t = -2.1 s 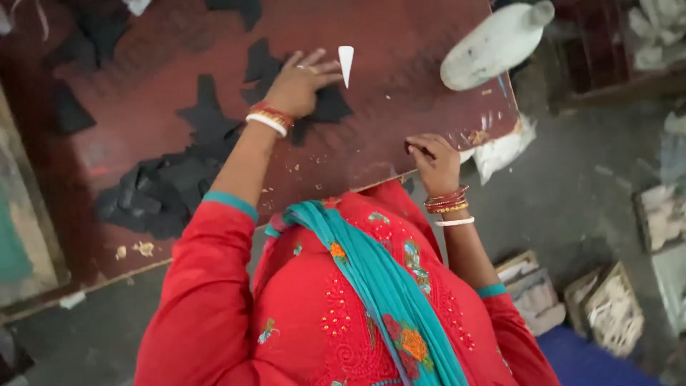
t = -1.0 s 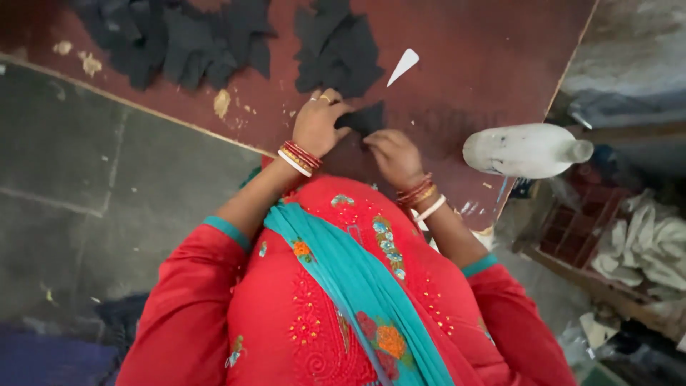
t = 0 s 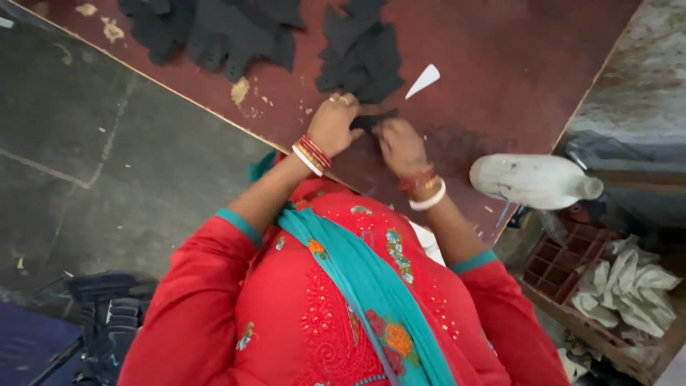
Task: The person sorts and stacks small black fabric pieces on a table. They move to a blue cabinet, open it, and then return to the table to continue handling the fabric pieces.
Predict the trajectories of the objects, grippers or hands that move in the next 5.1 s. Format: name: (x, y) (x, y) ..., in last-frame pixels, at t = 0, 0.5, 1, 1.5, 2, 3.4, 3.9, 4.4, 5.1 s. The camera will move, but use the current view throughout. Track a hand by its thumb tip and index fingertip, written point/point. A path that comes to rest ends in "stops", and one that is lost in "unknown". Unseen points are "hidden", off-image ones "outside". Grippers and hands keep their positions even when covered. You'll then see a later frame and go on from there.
black fabric piece: (371, 120) outside hidden hidden hidden hidden hidden hidden hidden
black fabric piece: hidden hidden (387, 76) (377, 119) (366, 123) hidden hidden hidden hidden
black fabric piece: hidden hidden hidden hidden hidden (379, 114) (306, 89) hidden hidden
left hand: (360, 133)/(361, 113) (291, 4)/outside (376, 113)/(383, 108) (363, 141)/(358, 113) (354, 138)/(356, 121) (371, 130)/(367, 116) (322, 101)/(312, 88) (359, 134)/(360, 116) (358, 132)/(358, 114)
right hand: (381, 135)/(375, 128) (405, 148)/(403, 139) (426, 156)/(426, 147) (403, 132)/(401, 123) (377, 125)/(373, 115) (393, 110)/(393, 100) (435, 141)/(437, 131) (412, 139)/(412, 127) (387, 140)/(383, 133)

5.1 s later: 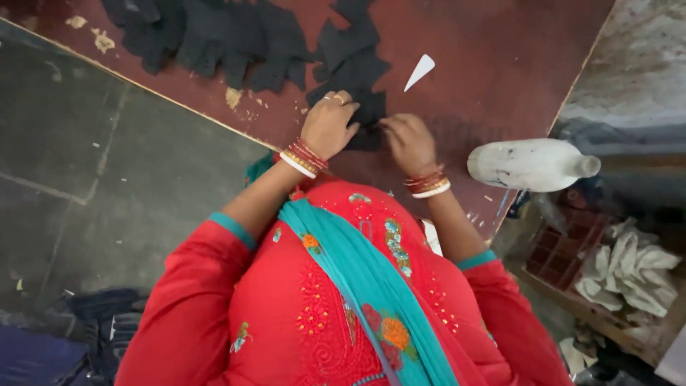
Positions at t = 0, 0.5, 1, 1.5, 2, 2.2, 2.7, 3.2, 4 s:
black fabric piece: hidden (369, 121) (354, 123) (300, 77) hidden hidden hidden hidden hidden
black fabric piece: hidden hidden hidden (359, 116) (350, 117) (353, 109) (330, 96) hidden hidden
black fabric piece: hidden hidden (344, 155) (344, 155) (344, 155) (344, 155) (344, 155) (344, 155) (339, 118)
left hand: (356, 127)/(355, 109) (365, 144)/(361, 111) (352, 131)/(352, 112) (314, 88)/(292, 62) (347, 131)/(344, 117) (347, 132)/(343, 119) (330, 111)/(324, 83) (321, 111)/(315, 90) (330, 144)/(319, 119)
right hand: (385, 134)/(380, 126) (395, 136)/(392, 126) (363, 120)/(361, 111) (398, 126)/(397, 117) (362, 118)/(359, 109) (371, 131)/(366, 123) (353, 101)/(350, 91) (362, 128)/(359, 121) (377, 132)/(375, 123)

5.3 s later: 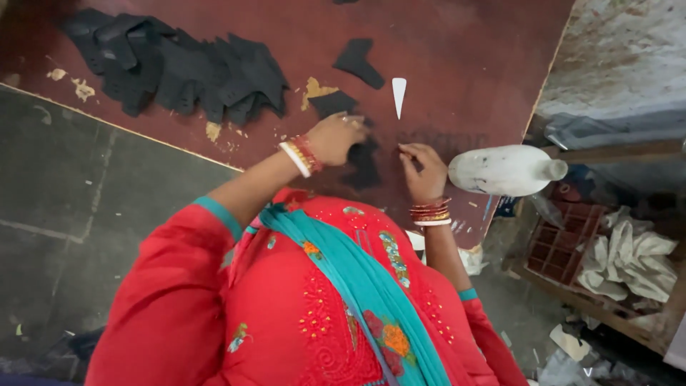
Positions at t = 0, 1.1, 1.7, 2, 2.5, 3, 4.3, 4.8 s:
black fabric piece: (362, 146) (318, 135) hidden hidden hidden hidden hidden hidden
black fabric piece: (361, 175) (361, 175) (334, 187) (350, 142) (338, 146) (263, 88) hidden hidden
black fabric piece: hidden hidden hidden hidden hidden (311, 144) (324, 153) hidden
left hand: (350, 143)/(362, 132) (317, 147)/(311, 130) (332, 167)/(352, 154) (338, 152)/(337, 133) (339, 151)/(336, 136) (272, 102)/(250, 66) (317, 158)/(315, 144) (349, 127)/(322, 94)
right hand: (404, 155)/(404, 147) (323, 126)/(318, 119) (395, 148)/(395, 140) (391, 150)/(391, 140) (354, 138)/(351, 130) (396, 143)/(396, 134) (345, 171)/(340, 166) (388, 143)/(387, 134)

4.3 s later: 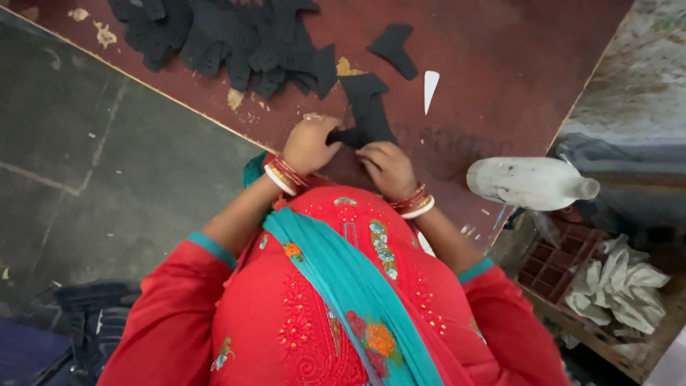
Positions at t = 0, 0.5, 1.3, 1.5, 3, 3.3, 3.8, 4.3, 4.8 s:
black fabric piece: (364, 91) (373, 92) (363, 117) (368, 111) hidden hidden hidden hidden hidden
black fabric piece: (378, 129) (378, 129) (378, 129) (378, 129) (347, 52) hidden hidden hidden hidden
black fabric piece: (393, 48) (393, 48) (393, 48) (393, 48) (393, 48) (401, 44) (389, 99) (383, 101) hidden
left hand: (339, 142)/(339, 127) (376, 114)/(354, 76) (355, 125)/(360, 103) (349, 126)/(355, 104) (323, 88)/(321, 63) (409, 83)/(413, 55) (372, 120)/(367, 89) (367, 113)/(360, 97) outside
right hand: (366, 160)/(361, 153) (414, 137)/(415, 127) (372, 114)/(370, 107) (383, 141)/(382, 134) (420, 152)/(422, 144) (417, 142)/(419, 133) (404, 120)/(405, 112) (394, 135)/(391, 127) (419, 140)/(420, 131)

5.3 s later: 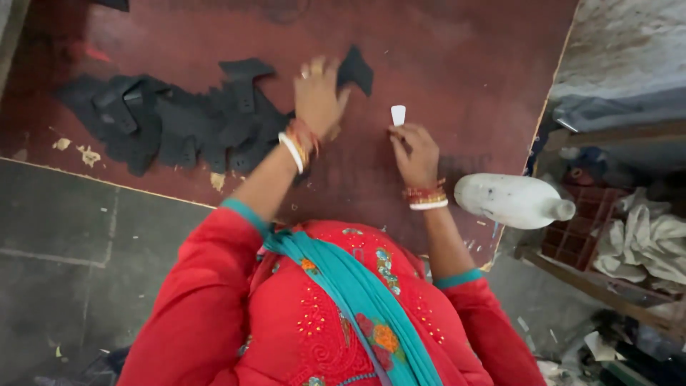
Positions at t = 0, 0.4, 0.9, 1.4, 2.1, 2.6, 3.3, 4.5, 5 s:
black fabric piece: (354, 71) (363, 109) (358, 118) hidden hidden hidden hidden hidden hidden
black fabric piece: hidden hidden hidden hidden hidden hidden outside (371, 147) (371, 147)
left hand: (345, 89)/(339, 65) (360, 124)/(353, 109) (346, 128)/(342, 110) outside outside outside outside outside outside
right hand: (393, 138)/(392, 129) (374, 110)/(372, 103) (399, 145)/(401, 138) (400, 157)/(402, 148) (380, 158)/(382, 149) (373, 152)/(375, 144) (371, 154)/(373, 145) (415, 147)/(420, 140) (401, 140)/(407, 132)

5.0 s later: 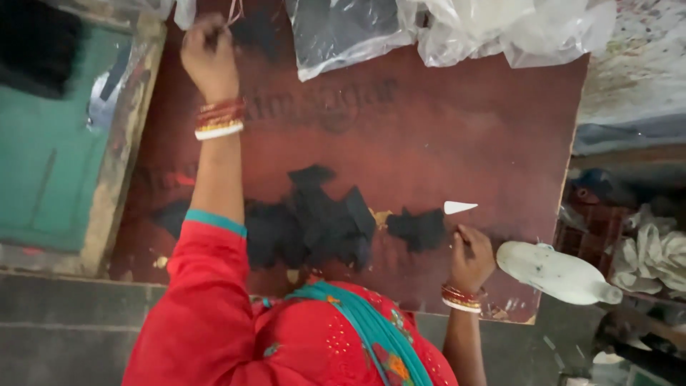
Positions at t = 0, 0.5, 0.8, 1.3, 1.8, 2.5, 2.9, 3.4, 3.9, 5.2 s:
black fabric piece: hidden (397, 260) (399, 285) (389, 284) (362, 250) hidden hidden hidden hidden hidden
black fabric piece: (424, 231) (424, 231) (424, 231) (424, 231) (424, 231) (410, 274) (415, 276) hidden hidden hidden
black fabric piece: hidden hidden hidden hidden hidden hidden hidden (425, 281) (386, 257) hidden
black fabric piece: hidden hidden hidden hidden hidden (416, 233) (416, 233) (416, 233) (416, 233) (434, 249)
left hand: (229, 39)/(229, 30) (375, 253)/(378, 247) (386, 299)/(377, 278) (385, 291)/(381, 277) (369, 265)/(347, 243) (408, 293)/(404, 278) (404, 293)/(400, 282) (420, 291)/(418, 279) (392, 262)/(383, 244) (428, 239)/(426, 218)
right hand: (458, 233)/(463, 227) (453, 261)/(455, 250) (436, 286)/(436, 279) (398, 277)/(394, 271) (459, 296)/(459, 289) (424, 283)/(422, 277) (443, 304)/(440, 300) (435, 276)/(432, 272) (469, 295)/(468, 290) (470, 295)/(469, 291)

